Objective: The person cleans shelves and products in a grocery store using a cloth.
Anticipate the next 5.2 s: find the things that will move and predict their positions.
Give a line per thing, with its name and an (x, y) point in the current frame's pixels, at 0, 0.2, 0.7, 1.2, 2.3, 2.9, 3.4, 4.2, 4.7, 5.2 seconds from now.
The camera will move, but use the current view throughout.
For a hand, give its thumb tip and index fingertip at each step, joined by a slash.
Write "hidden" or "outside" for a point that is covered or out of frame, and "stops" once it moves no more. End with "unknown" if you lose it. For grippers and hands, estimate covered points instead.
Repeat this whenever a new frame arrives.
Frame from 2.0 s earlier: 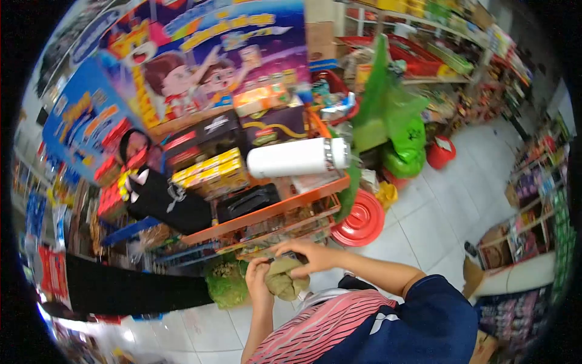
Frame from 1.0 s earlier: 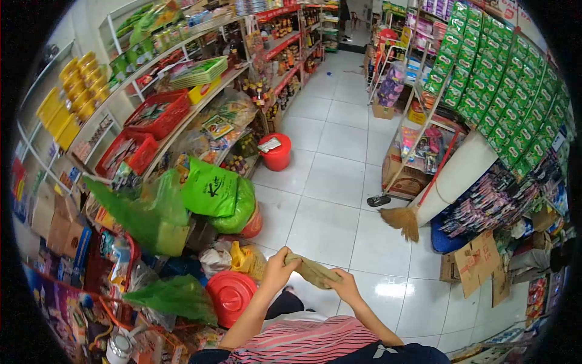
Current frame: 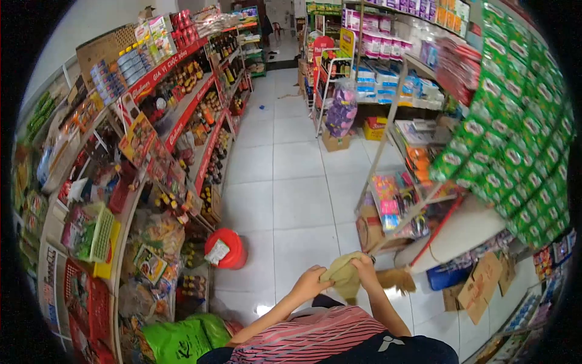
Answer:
olive green cloth: (344, 274) (320, 209) (287, 135) (321, 102) (378, 67) (402, 82) (428, 87) (424, 88) (433, 99) (429, 93)
left hand: (331, 283)/(325, 276) (311, 216)/(304, 215) (286, 128)/(287, 132) (312, 99)/(312, 101) (376, 66)/(379, 64) (380, 83)/(383, 83) (388, 84)/(387, 88) (393, 88)/(392, 88) (389, 82)/(389, 88) (390, 88)/(388, 87)
right hand: (352, 260)/(349, 257) (326, 202)/(324, 198) (292, 127)/(287, 126) (335, 103)/(334, 101) (379, 65)/(382, 66) (405, 80)/(406, 82) (429, 84)/(429, 85) (426, 85)/(424, 86) (436, 96)/(435, 98) (431, 91)/(430, 92)

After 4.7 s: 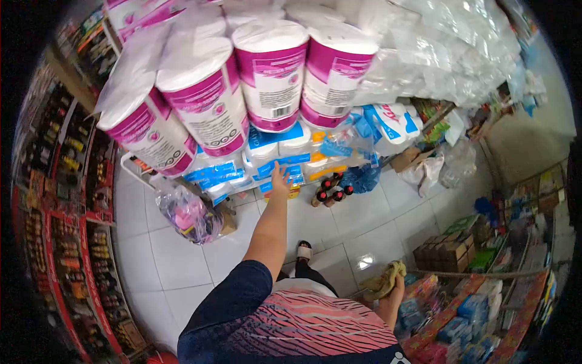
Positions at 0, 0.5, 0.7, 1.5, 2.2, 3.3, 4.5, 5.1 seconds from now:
olive green cloth: (386, 280) (378, 272) (372, 266) (368, 274) (385, 202) (260, 129) (257, 197) (260, 201)
blue and white toilet paper pack: (277, 146) (277, 146) (277, 146) (276, 149) (270, 153) (269, 179) stops
left hand: (276, 161)/(281, 166) (282, 166)/(279, 162) (269, 160)/(272, 158) (282, 169)/(278, 168) (275, 183)/(270, 185) (278, 229)/(279, 227) (277, 232)/(278, 235) (273, 239)/(285, 238)
right hand: (397, 273)/(395, 265) (389, 265)/(386, 258) (383, 257)/(381, 249) (380, 265)/(376, 259) (387, 188)/(378, 187) (263, 131)/(262, 119) (260, 203)/(249, 203) (265, 209)/(255, 205)

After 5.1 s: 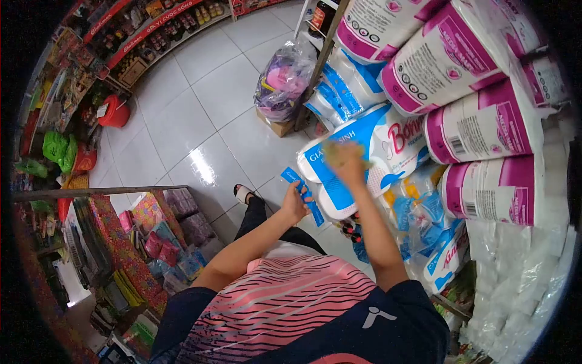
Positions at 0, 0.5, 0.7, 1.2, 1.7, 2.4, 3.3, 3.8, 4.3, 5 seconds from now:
olive green cloth: (338, 152) (385, 106) (375, 127) (339, 196) (395, 133) (401, 137) (352, 136) (352, 170) (351, 210) (356, 200)
blue and white toilet paper pack: (364, 159) (352, 161) (359, 158) (359, 156) (351, 165) (351, 164) (355, 162) (353, 162) (370, 155) (385, 155)
left hand: (299, 179)/(304, 192) (293, 180)/(295, 189) (291, 179)/(294, 188) (300, 183)/(300, 189) (302, 187)/(302, 194) (299, 188)/(299, 194) (290, 185)/(295, 191) (296, 183)/(301, 190) (332, 175)/(335, 182) (345, 176)/(347, 177)
right hand: (331, 159)/(332, 148) (383, 116)/(384, 108) (413, 122)/(416, 122) (330, 209)/(330, 202) (390, 131)/(396, 132) (401, 136)/(405, 140) (345, 136)/(344, 130) (399, 139)/(402, 131) (347, 219)/(349, 211) (362, 211)/(365, 198)

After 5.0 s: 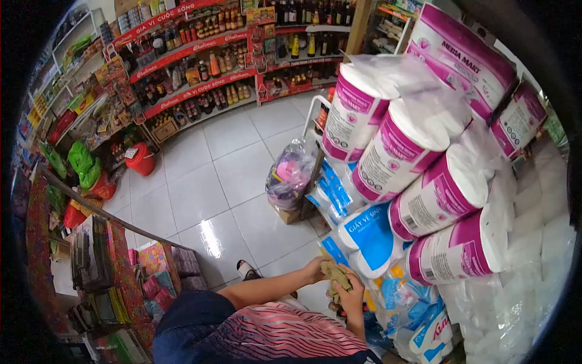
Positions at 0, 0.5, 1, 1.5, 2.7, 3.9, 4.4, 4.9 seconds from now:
olive green cloth: (336, 276) (226, 197) (163, 159) (194, 82) (142, 25) (213, 5) (189, 43) (175, 48)
left hand: (330, 257)/(333, 259) (223, 194)/(235, 191) (158, 160)/(167, 158) (197, 82)/(193, 80) (145, 24)/(139, 27) (215, 8)/(216, 5) (187, 45)/(188, 43) (180, 46)/(176, 46)
right hand: (335, 282)/(339, 272) (216, 198)/(216, 183) (168, 161)/(164, 151) (197, 85)/(197, 82) outside (219, 1)/outside (215, 15)/(215, 10) (217, 36)/(216, 33)

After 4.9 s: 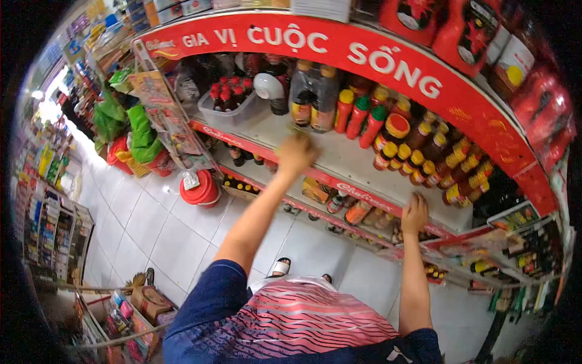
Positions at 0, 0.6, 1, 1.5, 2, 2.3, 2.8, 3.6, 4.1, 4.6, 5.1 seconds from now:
olive green cloth: (298, 144) (263, 137) (287, 144) (270, 129) (370, 174) (354, 173) (260, 237) (254, 240) (319, 224) (366, 226) (351, 216)
red Chin-Su chili sauce bottle: (469, 35) (469, 35) (469, 35) (469, 35) (469, 35) (469, 35) (469, 35) (482, 27) (360, 223) (368, 264) (358, 239)
left hand: (315, 150)/(306, 140) (272, 138)/(266, 130) (299, 151)/(297, 140) (276, 127)/(271, 121) (377, 181)/(374, 173) (362, 178)/(361, 171) (260, 220)/(259, 224) (241, 227)/(253, 223) (308, 211)/(319, 201) (381, 225)/(371, 221) (350, 182)/(364, 193)

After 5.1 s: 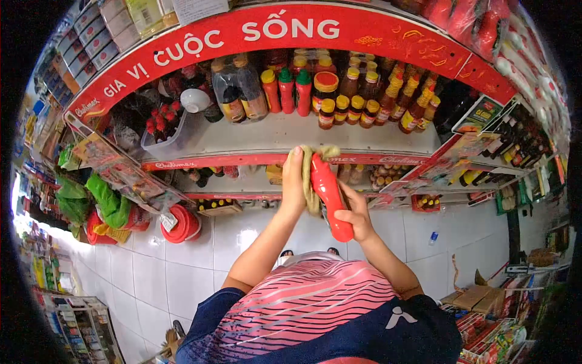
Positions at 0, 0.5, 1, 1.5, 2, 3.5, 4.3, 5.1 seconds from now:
olive green cloth: (310, 177) (323, 180) (328, 177) (313, 167) (316, 229) (292, 202) (305, 215) (304, 224)
red Chin-Su chili sauce bottle: (330, 197) (339, 172) (347, 175) (333, 180) (330, 189) (322, 190) (339, 210) (319, 212)
left hand: (294, 147)/(313, 152) (317, 159)/(323, 145) (325, 152)/(334, 136) (313, 155)/(322, 139) (316, 174)/(333, 169) (269, 181)/(301, 167) (308, 177)/(324, 177) (293, 189)/(311, 192)
right hand: (335, 216)/(328, 182) (328, 197)/(355, 159) (337, 198)/(361, 163) (324, 200)/(347, 165) (316, 211)/(345, 162) (351, 172)/(349, 164) (343, 229)/(350, 221) (310, 217)/(319, 198)

